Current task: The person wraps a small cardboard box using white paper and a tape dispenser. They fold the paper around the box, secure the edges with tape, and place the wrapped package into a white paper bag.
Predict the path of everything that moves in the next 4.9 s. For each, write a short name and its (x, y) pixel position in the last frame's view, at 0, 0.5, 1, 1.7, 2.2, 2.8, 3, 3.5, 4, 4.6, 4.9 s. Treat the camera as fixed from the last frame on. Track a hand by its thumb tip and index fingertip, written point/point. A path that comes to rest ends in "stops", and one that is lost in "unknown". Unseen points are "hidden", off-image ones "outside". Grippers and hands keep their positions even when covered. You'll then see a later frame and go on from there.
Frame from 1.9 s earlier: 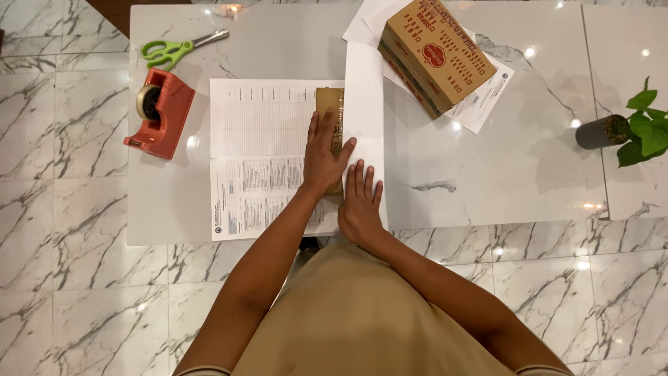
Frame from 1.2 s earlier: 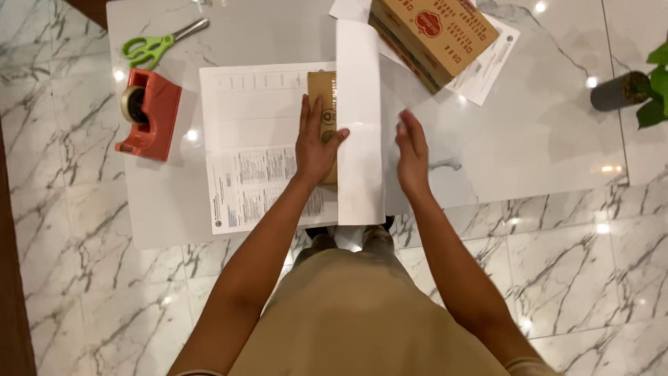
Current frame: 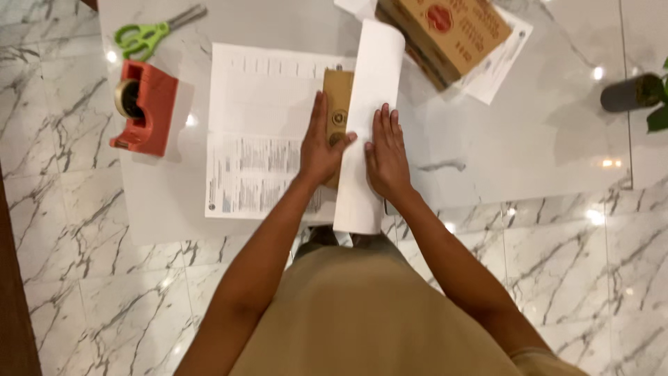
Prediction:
small brown cardboard box: (338, 125) (340, 126) (338, 131) (339, 126) (347, 136) (343, 143) (351, 152) (347, 149) (350, 143) (349, 148) (348, 151)
white printed wrapping paper: (301, 134) (302, 135) (303, 143) (299, 134) (308, 147) (298, 157) (307, 163) (312, 163) (317, 160) (313, 167) (314, 166)
left hand: (352, 135)/(320, 93) (348, 129)/(322, 92) (348, 131)/(324, 95) (345, 134)/(321, 95) (356, 137)/(333, 103) (355, 140)/(330, 104) (357, 145)/(323, 114) (351, 155)/(327, 135) (350, 148)/(332, 131) (369, 164)/(326, 135) (371, 165)/(330, 134)
right hand: (364, 143)/(375, 111) (353, 143)/(361, 96) (383, 67)/(386, 88) (392, 89)/(398, 84) (381, 221)/(380, 216) (424, 189)/(447, 170) (412, 131)/(425, 122) (376, 140)/(399, 104) (359, 144)/(378, 108) (367, 182)/(370, 152) (382, 160)/(407, 130)

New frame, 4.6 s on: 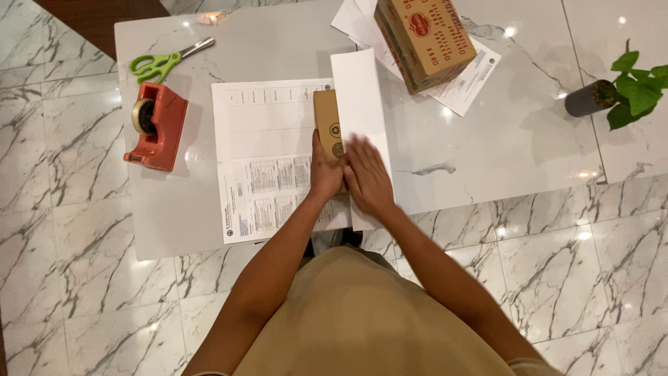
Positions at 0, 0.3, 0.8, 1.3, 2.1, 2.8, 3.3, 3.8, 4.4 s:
large cardboard box with red print: (424, 38) (424, 38) (424, 38) (429, 23) (436, 22) (437, 39) stops
left hand: (350, 153)/(311, 130) (352, 154)/(315, 128) (355, 153)/(315, 130) (358, 155)/(321, 131) (361, 157)/(323, 129) (356, 156)/(325, 127) (358, 161)/(322, 134) (349, 158)/(328, 132) (344, 159)/(320, 127)
right hand: (348, 167)/(350, 141) (361, 148)/(382, 121) (370, 69)/(368, 82) (393, 20)/(399, 8) (391, 54)/(399, 52) (418, 178)/(385, 175) (372, 113)/(390, 106) (343, 157)/(356, 128) (354, 189)/(363, 128)

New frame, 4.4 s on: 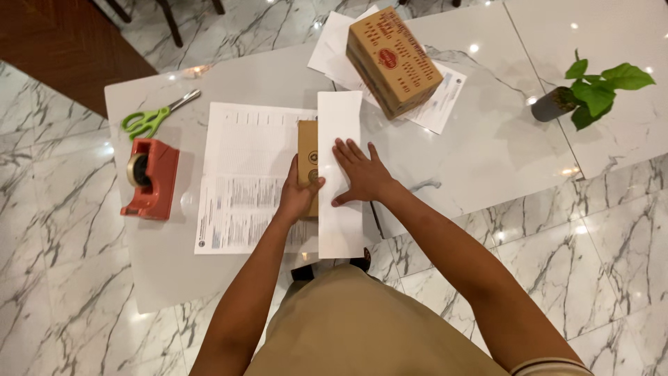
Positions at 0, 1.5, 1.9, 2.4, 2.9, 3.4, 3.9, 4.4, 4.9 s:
white printed wrapping paper: (280, 176) (286, 167) stops
red tape dispenser: (151, 179) (257, 159) (252, 155) stops
left hand: (324, 180)/(298, 153) (250, 179)/(235, 174) (250, 164)/(241, 171) (250, 156)/(249, 167) (248, 170)/(252, 174) (247, 195)/(254, 194) (248, 192)/(255, 194) (251, 192)/(250, 203) (262, 196)/(264, 196)
right hand: (338, 208)/(339, 149) (336, 207)/(328, 138) (333, 209)/(329, 135) stops

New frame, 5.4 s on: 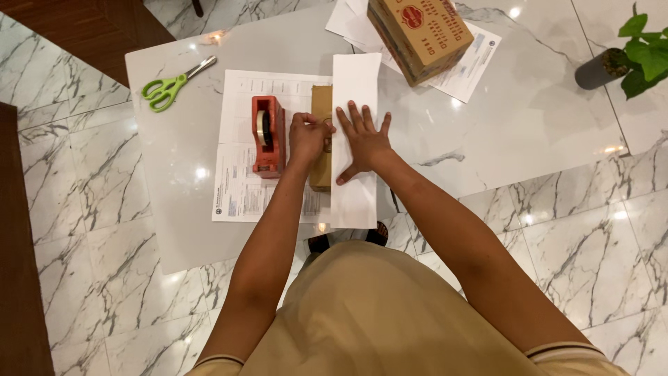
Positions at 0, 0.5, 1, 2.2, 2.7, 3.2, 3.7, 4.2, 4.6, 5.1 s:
white printed wrapping paper: (297, 146) (299, 145) (297, 145) (293, 151) (280, 143) (281, 149) (274, 148) stops
left hand: (329, 124)/(316, 121) (332, 126)/(317, 128) (334, 130)/(317, 130) (327, 154)/(303, 158) (312, 112)/(297, 101) (242, 157)/(245, 155) (252, 163)/(257, 165) (248, 172)/(258, 175) (250, 171)/(257, 178) (244, 178)/(245, 178)
right hand: (342, 189)/(340, 110) (340, 190)/(336, 110) (341, 189)/(334, 113) (338, 195)/(342, 115) (326, 188)/(326, 166) (331, 184)/(326, 174) (331, 180)/(323, 171) stops

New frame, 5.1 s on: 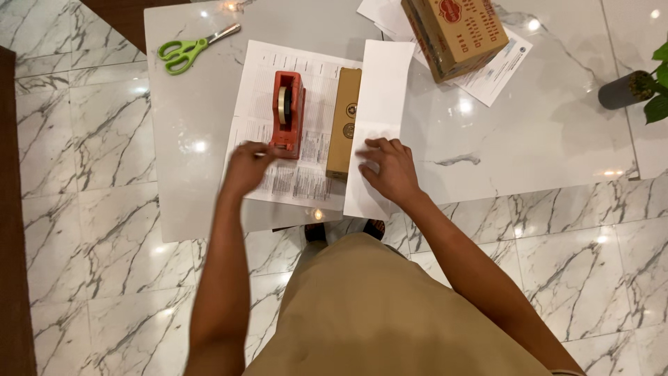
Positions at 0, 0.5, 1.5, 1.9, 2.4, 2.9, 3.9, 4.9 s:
white printed wrapping paper: (315, 125) (327, 136) (331, 132) (331, 130) (331, 130) (332, 127) (316, 140) (315, 141)
left hand: (277, 155)/(276, 155) (341, 166)/(327, 147) (360, 153)/(348, 153) (361, 150)/(347, 151) (362, 164)/(341, 174) (367, 138)/(338, 127) (354, 155)/(358, 134) (265, 129)/(269, 126)
right hand: (364, 169)/(360, 154) (377, 158)/(370, 139) (372, 173)/(373, 126) (372, 173)/(372, 127) (372, 172)/(372, 127) (375, 170)/(373, 124) (367, 183)/(372, 102) (374, 131)/(365, 103)

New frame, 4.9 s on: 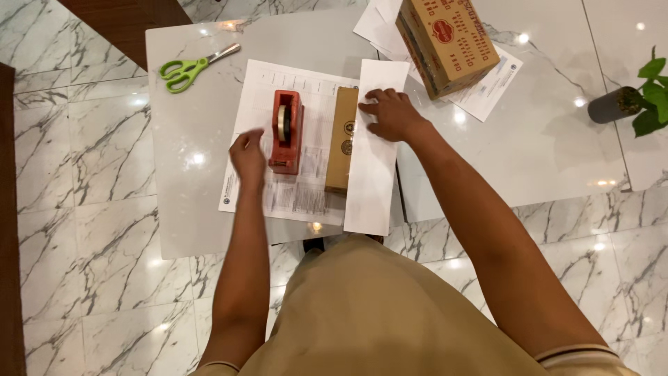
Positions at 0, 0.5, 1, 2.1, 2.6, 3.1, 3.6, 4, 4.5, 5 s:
left hand: (262, 131)/(266, 129) (283, 138)/(275, 146) (284, 131)/(286, 143) (280, 165)/(285, 174) (282, 163)/(281, 176) (274, 166)/(263, 169) (272, 164)/(279, 176) (279, 161)/(278, 181) (272, 165)/(265, 184) (358, 103)/(353, 100)

